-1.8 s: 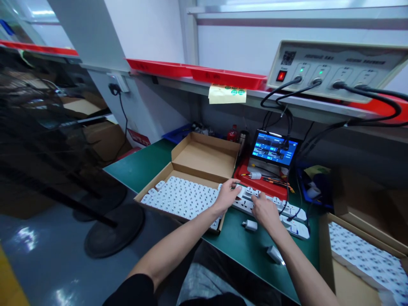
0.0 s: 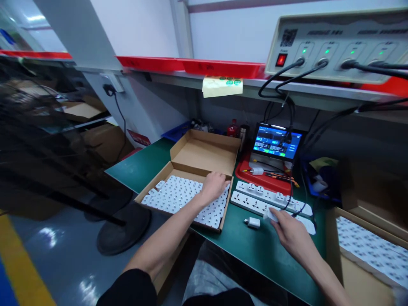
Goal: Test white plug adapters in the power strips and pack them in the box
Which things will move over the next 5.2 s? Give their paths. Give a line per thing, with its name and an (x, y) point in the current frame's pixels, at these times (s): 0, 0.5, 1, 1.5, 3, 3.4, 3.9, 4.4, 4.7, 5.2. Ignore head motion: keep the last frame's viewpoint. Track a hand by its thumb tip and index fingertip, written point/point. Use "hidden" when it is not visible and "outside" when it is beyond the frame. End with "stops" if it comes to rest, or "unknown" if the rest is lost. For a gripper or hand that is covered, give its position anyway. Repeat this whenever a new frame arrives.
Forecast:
white plug adapter: (253, 223) (256, 227) (246, 199) (251, 202) (247, 202) stops
white plug adapter: (272, 213) (258, 205) stops
white plug adapter: hidden hidden hidden (280, 217) (280, 217) (280, 217) (285, 210) (284, 208) (224, 180) (209, 180)
white plug adapter: hidden hidden hidden (293, 222) hidden (292, 220) (308, 211) (295, 215) (229, 183) (215, 182)
black test cable: (290, 189) (290, 189) (290, 189) (290, 189) (258, 177) stops
black test cable: (305, 192) (305, 192) (305, 192) (307, 196) (274, 186) stops
left hand: (232, 184)/(227, 186) (255, 233)/(256, 230) (245, 198)/(248, 198) (250, 205)/(250, 203) (250, 195)/(250, 198) (248, 197)/(248, 200) (281, 218)/(285, 214) (294, 210)/(292, 203) (231, 183)/(229, 178) (220, 178)/(212, 183)
right hand: (273, 220)/(268, 211) (264, 206)/(258, 203) (274, 211)/(271, 203) (298, 216)/(299, 219) (265, 200)/(264, 202) (291, 216)/(289, 209) (309, 215)/(306, 208) (296, 217)/(292, 207) (282, 223)/(278, 210) (347, 270)/(338, 258)

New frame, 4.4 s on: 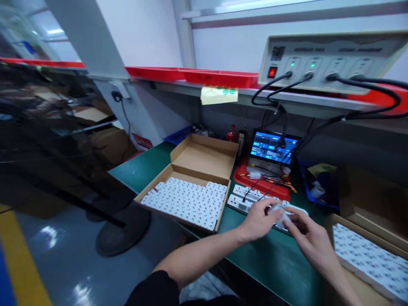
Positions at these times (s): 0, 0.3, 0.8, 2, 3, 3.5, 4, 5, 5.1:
white plug adapter: (275, 211) (220, 183) (206, 183) hidden hidden hidden hidden hidden hidden
white plug adapter: (285, 218) (224, 186) (211, 184) hidden hidden hidden hidden hidden hidden
stack of white plug adapters: hidden hidden hidden (358, 249) (253, 243) (257, 236) (262, 226) (260, 245) (254, 243)
stack of white plug adapters: hidden hidden hidden (367, 256) (283, 259) (301, 259) (323, 260) (279, 256) (278, 256)
left hand: (283, 213)/(283, 205) (225, 186)/(224, 181) (216, 180)/(208, 186) (350, 267)/(367, 232) (256, 261)/(259, 224) unknown
right hand: (285, 219)/(283, 210) (271, 224)/(269, 212) (336, 274)/(328, 262) (368, 272)/(368, 239) (275, 266)/(291, 241) unknown

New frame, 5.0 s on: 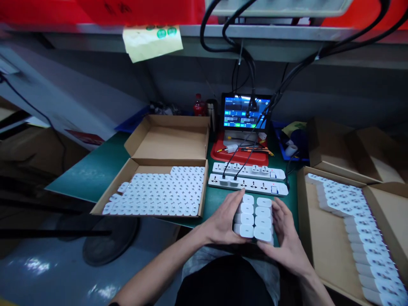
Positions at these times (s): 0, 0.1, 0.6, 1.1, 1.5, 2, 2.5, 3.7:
stack of white plug adapters: (245, 216) (240, 214) (238, 210) stops
white plug adapter: hidden hidden (240, 223) (257, 186) (258, 186) (254, 189) stops
white plug adapter: hidden hidden (255, 228) (269, 187) (267, 187) hidden hidden (269, 189)
black test cable: (231, 159) (231, 159) (231, 159) (231, 159) (231, 159) (232, 159) (233, 157) (265, 157)
black test cable: (246, 162) (246, 162) (246, 162) (246, 162) (246, 162) (248, 160) (263, 164) (278, 160)
left hand: (248, 244)/(243, 189) (243, 234)/(246, 191) (241, 236)/(246, 233) (253, 186)/(256, 184) (250, 185)/(255, 183) (245, 183)/(243, 183) (224, 175)/(226, 178) (262, 184)/(258, 183)
right hand: (260, 236)/(274, 199) (258, 231)/(264, 201) (258, 241)/(246, 231) (272, 188)/(266, 181) (269, 190)/(263, 183) (250, 182)/(248, 178) (253, 175)/(253, 177) (275, 179)/(278, 184)

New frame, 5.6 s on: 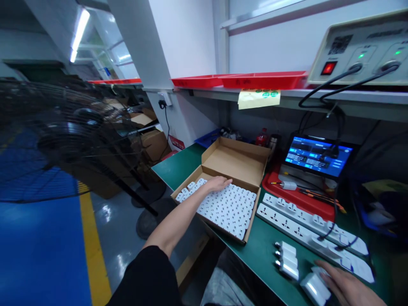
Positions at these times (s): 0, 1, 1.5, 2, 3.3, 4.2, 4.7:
white plug adapter: (319, 244) (319, 244) (319, 244) (319, 244) (319, 244) (319, 244) (330, 245)
white plug adapter: (334, 253) (334, 253) (334, 253) (334, 253) hidden (339, 255) (368, 244)
white plug adapter: hidden (291, 252) (278, 219) (279, 222) stops
white plug adapter: (321, 273) (288, 225) stops
black test cable: (335, 212) (335, 212) (335, 212) (337, 214) (290, 194) (301, 196) (294, 200)
black test cable: (358, 225) (358, 225) (358, 227) (363, 225) (310, 207) stops
left hand: (231, 180)/(226, 186) (295, 282)/(294, 271) (274, 218)/(275, 220) (326, 246)/(322, 239) (279, 211)/(278, 214) (296, 218)/(292, 212) (319, 248)/(326, 245)
right hand: (320, 272)/(313, 264) (297, 230)/(286, 218) (350, 257)/(346, 251) (345, 248)/(344, 252) (292, 221)/(291, 224) (339, 257)/(332, 243) (381, 251)/(376, 236)

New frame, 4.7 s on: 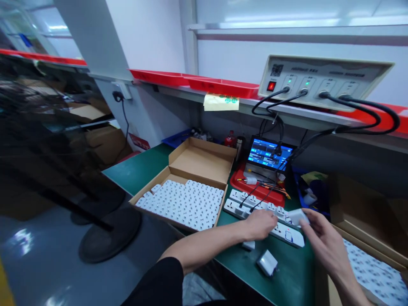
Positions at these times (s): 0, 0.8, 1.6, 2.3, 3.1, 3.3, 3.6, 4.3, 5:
white plug adapter: (274, 223) (212, 183) (213, 184) hidden hidden hidden hidden hidden hidden
white plug adapter: (296, 217) (217, 183) (220, 187) hidden hidden hidden hidden hidden hidden
white plug adapter: hidden hidden hidden (257, 249) (267, 223) (267, 224) (268, 224) stops
black test cable: (251, 192) (251, 192) (251, 192) (251, 192) (251, 192) (251, 192) (250, 192) (277, 198) (281, 202)
black test cable: (265, 197) (265, 197) (265, 197) (265, 197) (265, 197) (263, 199) (269, 199) (295, 206) (294, 208)
left hand: (269, 227)/(274, 224) (209, 182)/(214, 183) (216, 187)/(217, 186) (257, 250)/(261, 246) (265, 224)/(267, 220) (246, 204)/(245, 202) (241, 206)/(241, 209) (274, 218)/(272, 222) (275, 222)/(272, 224)
right hand: (302, 219)/(301, 210) (221, 183)/(218, 183) (267, 259)/(261, 250) (287, 231)/(282, 222) (278, 227)/(274, 220) (259, 214)/(258, 210) (257, 205)/(256, 206) (285, 223)/(285, 229) (286, 226)/(285, 230)

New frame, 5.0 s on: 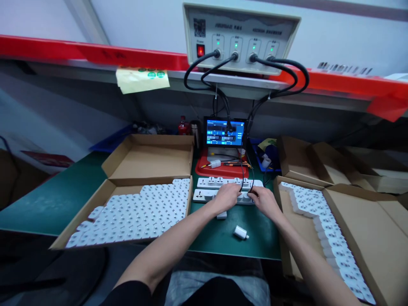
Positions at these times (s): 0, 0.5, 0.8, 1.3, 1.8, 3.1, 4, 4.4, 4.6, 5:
white plug adapter: (209, 197) (210, 191) (207, 181) (164, 178) (132, 185) hidden hidden hidden hidden hidden
white plug adapter: hidden (219, 192) (216, 182) (173, 177) (141, 183) hidden hidden hidden hidden hidden
white plug adapter: (222, 215) (222, 215) (222, 215) (222, 215) (222, 215) (207, 195) stops
white plug adapter: (240, 232) (240, 232) (240, 232) (237, 228) (233, 225) (217, 196) stops
black test cable: (242, 173) (240, 173) (240, 173) (240, 173) (240, 173) (240, 173) (215, 166) (212, 169) stops
black test cable: (253, 175) (249, 177) (249, 177) (249, 177) (249, 177) (250, 175) (241, 180) (227, 174) stops
left hand: (241, 193)/(240, 195) (206, 196)/(210, 189) (207, 184)/(209, 178) (167, 180)/(165, 173) (140, 178)/(138, 185) (204, 196)/(208, 194) (213, 186)/(214, 189) (207, 187)/(207, 190) stops
right hand: (250, 192)/(251, 196) (221, 196)/(217, 190) (212, 186)/(214, 180) (212, 198)/(213, 190) (231, 220)/(230, 219) (239, 194)/(239, 195) (236, 191)/(235, 192) (219, 190)/(218, 192) (219, 189)/(218, 192) (222, 190)/(222, 190)

